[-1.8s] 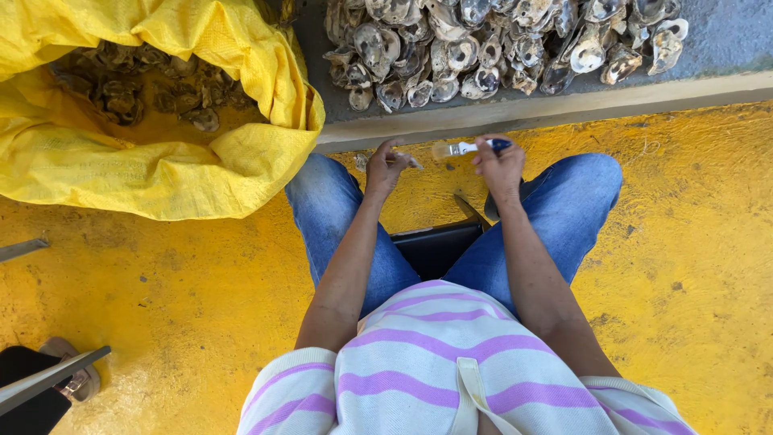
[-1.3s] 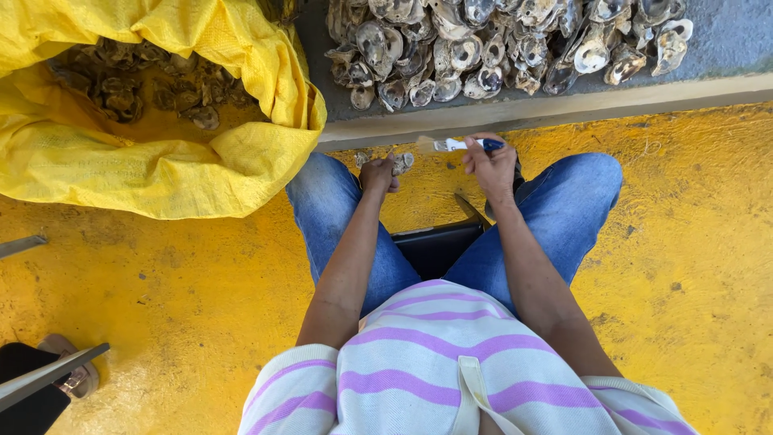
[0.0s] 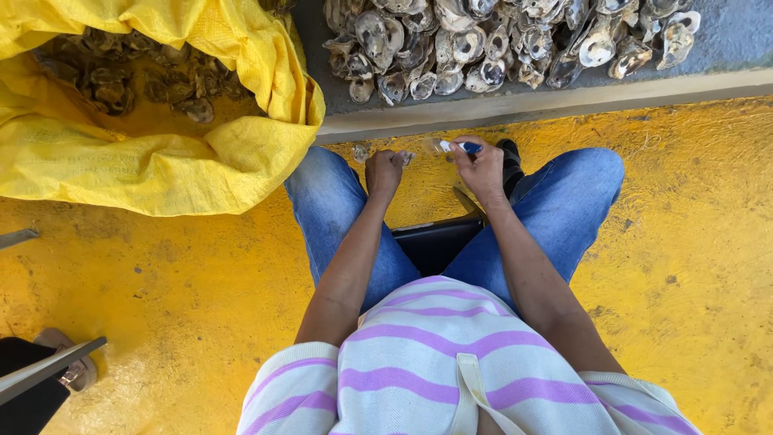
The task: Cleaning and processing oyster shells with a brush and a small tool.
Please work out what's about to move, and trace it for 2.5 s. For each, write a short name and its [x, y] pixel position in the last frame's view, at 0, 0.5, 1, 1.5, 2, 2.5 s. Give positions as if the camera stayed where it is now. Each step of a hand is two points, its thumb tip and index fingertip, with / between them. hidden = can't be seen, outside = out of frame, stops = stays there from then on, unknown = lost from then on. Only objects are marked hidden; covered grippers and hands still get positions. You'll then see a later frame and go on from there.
paintbrush with blue and white handle: [451, 146] [429, 162] [438, 154] [473, 149] stops
oyster shell: [403, 157] [397, 152] [402, 154] [475, 107] outside outside
left hand: [404, 151]/[396, 165] [391, 142]/[397, 155] [390, 144]/[398, 157] [463, 120]/[455, 117] outside outside
right hand: [451, 146]/[453, 143] [434, 166]/[435, 160] [439, 161]/[442, 153] [466, 147]/[472, 145] [466, 147]/[470, 141] [462, 150]/[464, 147]

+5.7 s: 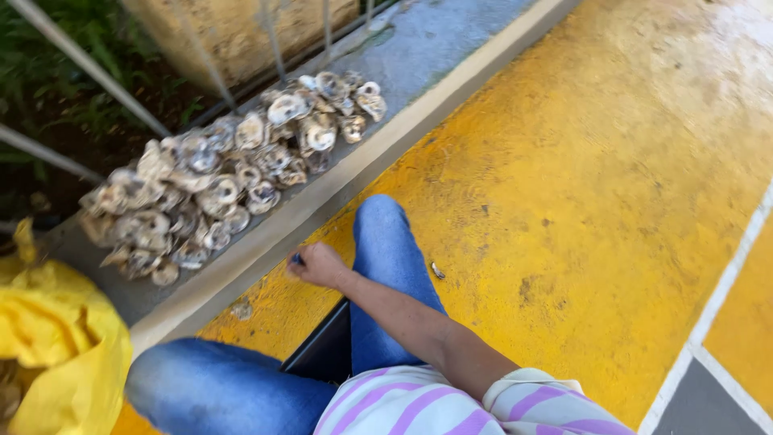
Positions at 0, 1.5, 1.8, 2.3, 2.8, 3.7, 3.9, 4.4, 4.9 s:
paintbrush with blue and white handle: [297, 259] [275, 268] [279, 270] [271, 265] [271, 274] [286, 261] [284, 264] [288, 279] [297, 282]
oyster shell: hidden [257, 275] [261, 287] [260, 287] [261, 289] [259, 189] [258, 190] [269, 198] [269, 198]
right hand: [291, 267]/[290, 263] [276, 273]/[275, 271] [278, 269]/[279, 267] [272, 266]/[271, 264] [274, 267]/[275, 265] [281, 256]/[284, 257] [280, 257]/[283, 258] [282, 270]/[289, 269] [291, 273]/[297, 272]

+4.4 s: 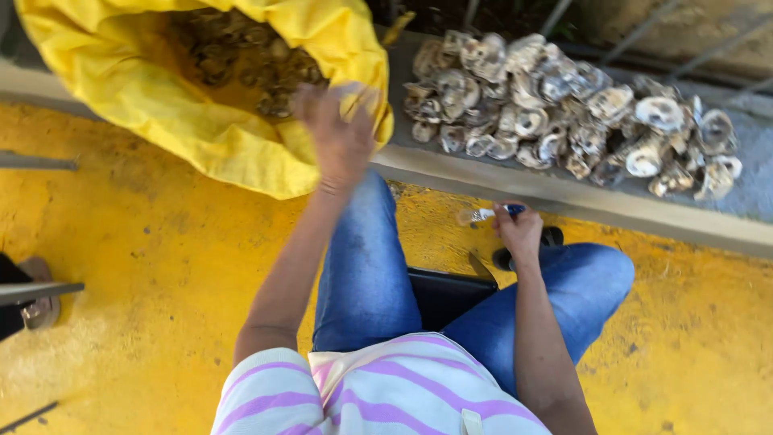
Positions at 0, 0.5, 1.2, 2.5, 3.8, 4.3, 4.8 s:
paintbrush with blue and white handle: [489, 214] [487, 221] [497, 222] [499, 213] [477, 214] [503, 213] [509, 213]
oyster shell: hidden hidden hidden [451, 197] [436, 198] [515, 132] [573, 75]
left hand: [366, 112]/[377, 96] [301, 68]/[304, 66] [298, 81]/[290, 75] [448, 194]/[445, 194] [439, 189]/[434, 191] [523, 138]/[521, 133] [586, 71]/[569, 66]
right hand: [496, 205]/[497, 208] [494, 211]/[495, 215] [502, 214]/[503, 217] [502, 216]/[504, 212] [481, 217]/[484, 212] [506, 209]/[508, 211] [513, 207]/[513, 209]

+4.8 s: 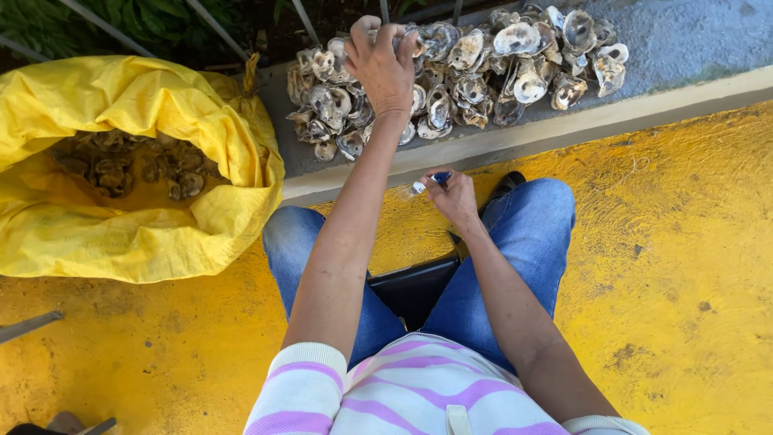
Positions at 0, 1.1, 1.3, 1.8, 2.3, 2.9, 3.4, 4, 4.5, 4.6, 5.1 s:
paintbrush with blue and white handle: [424, 185] [414, 202] [418, 203] [434, 215] [457, 194] [458, 188] [448, 200] [453, 199] [442, 213] [460, 209] [453, 216]
oyster shell: hidden hidden hidden [108, 135] [331, 165] [409, 194] [407, 193] [417, 188] [423, 201] [432, 203] [429, 222]
left hand: [415, 34]/[400, 36] [104, 143]/[95, 139] [110, 113]/[104, 122] [87, 147]/[86, 151] [308, 173]/[309, 178] [396, 197]/[394, 200] [402, 198]/[397, 200] [425, 200]/[423, 194] [421, 207]/[424, 201] [436, 221]/[440, 210] [426, 209]/[422, 201]
right hand: [424, 178]/[426, 180] [416, 193]/[419, 192] [421, 197]/[424, 196] [432, 212]/[437, 208] [463, 191]/[464, 190] [469, 185]/[468, 185] [453, 195]/[452, 197] [467, 191]/[458, 193] [444, 202]/[438, 212] [450, 199]/[443, 207] [444, 217]/[445, 214]

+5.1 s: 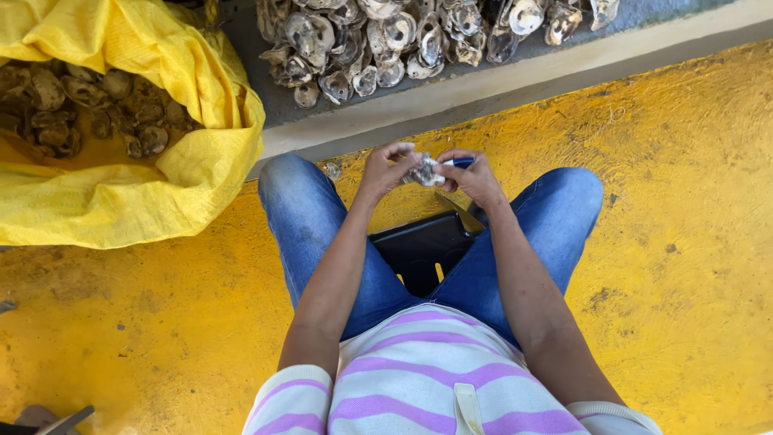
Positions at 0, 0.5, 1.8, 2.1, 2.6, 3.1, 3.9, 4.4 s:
paintbrush with blue and white handle: [447, 164] [438, 150] [442, 144] [440, 146] [440, 145] [439, 150] [449, 141] [462, 138]
oyster shell: [422, 172] [397, 159] [392, 156] [390, 156] [385, 158] [389, 162] outside hidden
left hand: [418, 157]/[413, 149] [387, 147]/[384, 152] [383, 149]/[381, 153] [380, 148]/[380, 153] [371, 151]/[373, 155] [380, 154]/[378, 157] outside outside
right hand: [437, 165]/[438, 162] [464, 142]/[458, 142] [444, 150]/[445, 146] [447, 147]/[446, 144] [440, 151]/[441, 147] [437, 154]/[436, 151] [451, 139]/[451, 138] [458, 136]/[458, 134]

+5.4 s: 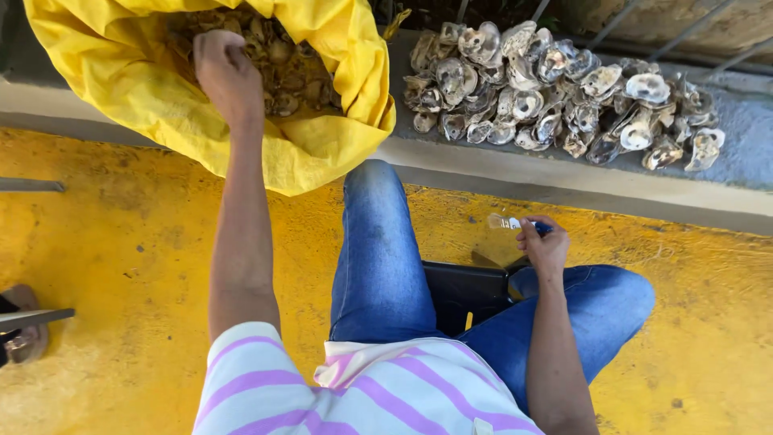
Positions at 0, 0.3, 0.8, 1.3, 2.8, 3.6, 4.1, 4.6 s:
paintbrush with blue and white handle: [517, 224] [526, 227] [540, 229] [541, 219] [534, 182] [555, 185] [548, 201] [556, 201]
oyster shell: hidden hidden hidden hidden [471, 177] [484, 170] [498, 188] [497, 192]
left hand: [241, 59]/[252, 49] [296, 76]/[293, 76] [280, 96]/[271, 87] unknown
right hand: [523, 219]/[525, 219] [533, 222]/[534, 222] [544, 225]/[546, 227] [542, 215]/[544, 216] [552, 186]/[546, 185] [582, 194]/[572, 191] [577, 206]/[570, 204] [561, 201]/[559, 201]

